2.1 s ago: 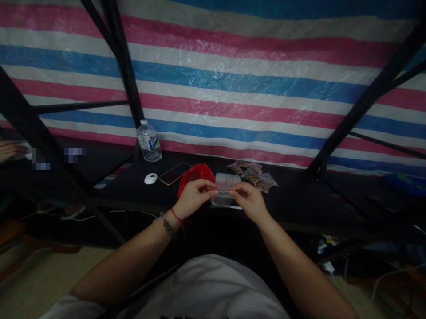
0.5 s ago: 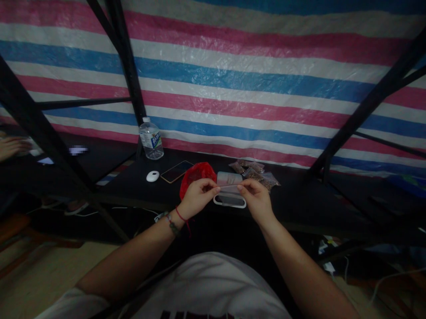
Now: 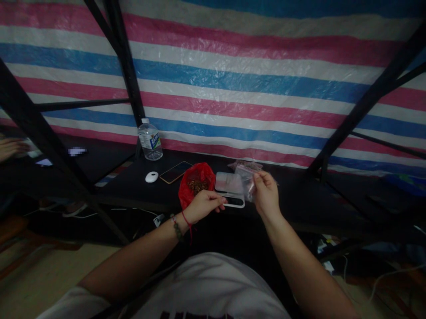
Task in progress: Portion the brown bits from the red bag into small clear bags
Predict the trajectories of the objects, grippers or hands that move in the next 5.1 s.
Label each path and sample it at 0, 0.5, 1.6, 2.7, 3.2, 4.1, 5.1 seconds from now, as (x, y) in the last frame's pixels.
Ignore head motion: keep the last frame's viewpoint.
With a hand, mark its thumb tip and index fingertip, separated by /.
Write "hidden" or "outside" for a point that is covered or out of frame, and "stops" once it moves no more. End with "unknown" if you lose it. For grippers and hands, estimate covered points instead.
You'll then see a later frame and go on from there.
small clear zip bag: (246, 182) (279, 198) (281, 202) stops
small clear zip bag: (256, 178) (256, 178) (220, 184) (221, 204) (219, 203) (212, 178) (198, 176)
left hand: (227, 199)/(227, 204) (212, 188)/(212, 192) (212, 186)/(209, 185) (223, 205)/(217, 210) (215, 206)/(213, 210) (196, 172)/(198, 172) (200, 185)/(197, 167)
right hand: (256, 173)/(256, 176) (281, 193)/(285, 188) (227, 184)/(229, 171) (218, 209)/(225, 215) (223, 204)/(226, 211) (221, 182)/(223, 179) (203, 164)/(201, 166)

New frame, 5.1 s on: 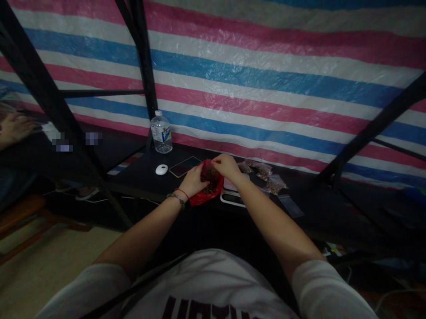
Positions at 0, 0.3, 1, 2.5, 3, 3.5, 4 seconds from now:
small clear zip bag: (210, 173) (210, 172) (215, 164) hidden (292, 205) stops
small clear zip bag: (275, 184) (275, 184) (275, 184) (274, 183) (239, 177) (228, 194) (233, 199)
left hand: (209, 182)/(207, 163) (210, 184)/(207, 165) (210, 187)/(212, 184) (209, 183)/(213, 179) (223, 182)/(224, 177) (228, 196)/(225, 200) (235, 204)/(229, 208)
right hand: (214, 161)/(211, 162) (216, 158)/(213, 160) (223, 154)/(221, 155) (271, 185)/(279, 186) (247, 180)/(248, 171) (234, 192)/(240, 194) (228, 207)/(230, 205)

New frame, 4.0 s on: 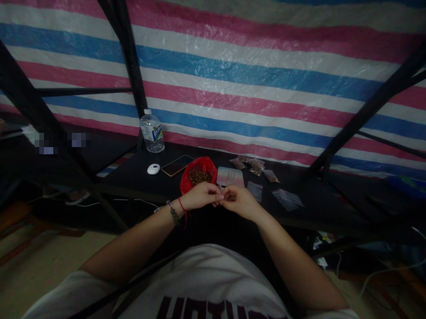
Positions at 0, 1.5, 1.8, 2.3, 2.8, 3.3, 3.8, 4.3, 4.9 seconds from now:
small clear zip bag: (225, 195) (217, 182) (210, 176) (200, 168) (193, 164) (194, 162) (227, 149) (267, 191) (266, 191)
left hand: (226, 199)/(221, 203) (209, 175)/(207, 174) (203, 169)/(205, 169) (196, 172)/(193, 161) (186, 174)/(186, 171) (189, 168)/(187, 166) (191, 173)/(197, 171) (203, 181)/(203, 177) (203, 177)/(205, 176)
right hand: (220, 202)/(222, 200) (222, 183)/(222, 180) (221, 176)/(223, 174) (207, 159)/(205, 156) (199, 151)/(197, 152) (203, 152)/(201, 152) (242, 142)/(242, 140) (280, 191)/(279, 189) (269, 177)/(273, 174)

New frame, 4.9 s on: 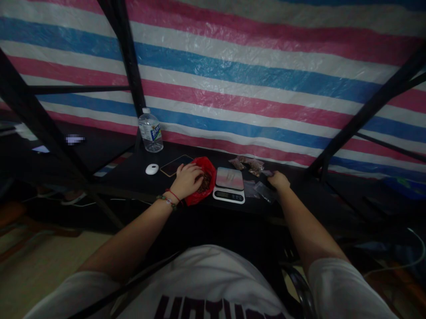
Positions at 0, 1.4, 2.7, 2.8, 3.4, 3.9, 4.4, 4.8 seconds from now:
small clear zip bag: (268, 175) (218, 207) (210, 218) (210, 217) (219, 206) stops
left hand: (202, 178)/(205, 176) (225, 203)/(218, 206) (212, 214)/(210, 218) (213, 211)/(211, 215) (222, 201)/(217, 208) (218, 202)/(218, 206) stops
right hand: (268, 177)/(272, 175) (213, 208)/(217, 207) (205, 221)/(209, 226) (206, 217)/(209, 224) (215, 206)/(217, 212) (216, 206)/(220, 207) (220, 207)/(223, 212) (218, 198)/(221, 206)

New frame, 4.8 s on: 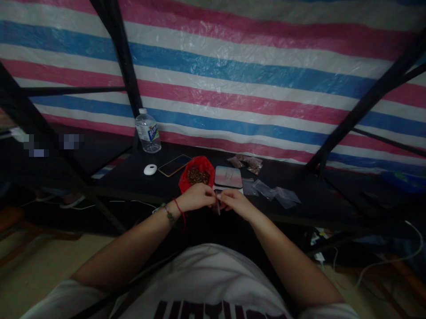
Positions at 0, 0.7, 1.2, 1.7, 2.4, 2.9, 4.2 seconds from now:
small clear zip bag: (218, 204) (218, 201) (218, 188) (213, 183) (216, 183) (212, 163) (274, 174)
left hand: (215, 201)/(217, 205) (214, 200)/(212, 203) (210, 191)/(208, 195) (202, 174)/(204, 175) (207, 177)/(206, 179) (193, 174)/(195, 170) (184, 172)/(189, 165)
right hand: (217, 196)/(219, 204) (220, 202)/(221, 209) (221, 198)/(220, 181) (222, 190)/(225, 184) (225, 184)/(225, 182) (221, 159)/(217, 158) (284, 169)/(284, 167)

